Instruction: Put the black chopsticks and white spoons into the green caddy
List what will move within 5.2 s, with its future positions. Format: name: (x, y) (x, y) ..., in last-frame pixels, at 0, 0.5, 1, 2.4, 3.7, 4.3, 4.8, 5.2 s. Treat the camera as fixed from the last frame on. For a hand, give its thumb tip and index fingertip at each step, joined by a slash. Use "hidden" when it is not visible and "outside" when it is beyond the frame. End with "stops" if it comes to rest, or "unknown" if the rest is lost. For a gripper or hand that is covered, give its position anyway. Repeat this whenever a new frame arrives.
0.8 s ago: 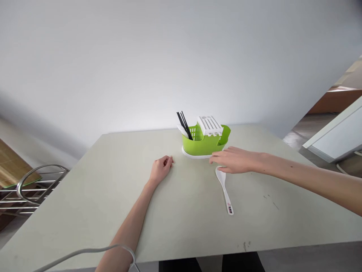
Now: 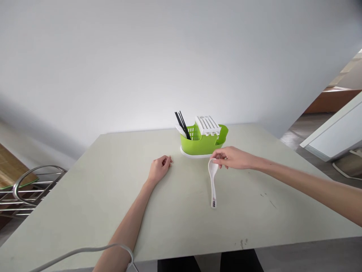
white plastic spoon: (213, 181) (196, 120) (189, 134) (235, 122) stops
green utensil caddy: (203, 141) (203, 141) (203, 141) (201, 141) (240, 132) stops
right hand: (212, 162)/(212, 163) (205, 104)/(200, 105) (197, 124)/(193, 126) (203, 141)/(200, 124) (252, 126)/(251, 116) (230, 171)/(221, 166) (232, 160)/(223, 152) (236, 119)/(231, 115)

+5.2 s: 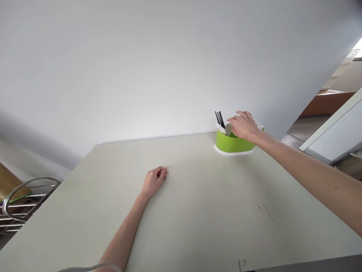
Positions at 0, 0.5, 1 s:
right hand: (233, 126)/(227, 123) (232, 128)/(234, 131) (229, 132)/(227, 129)

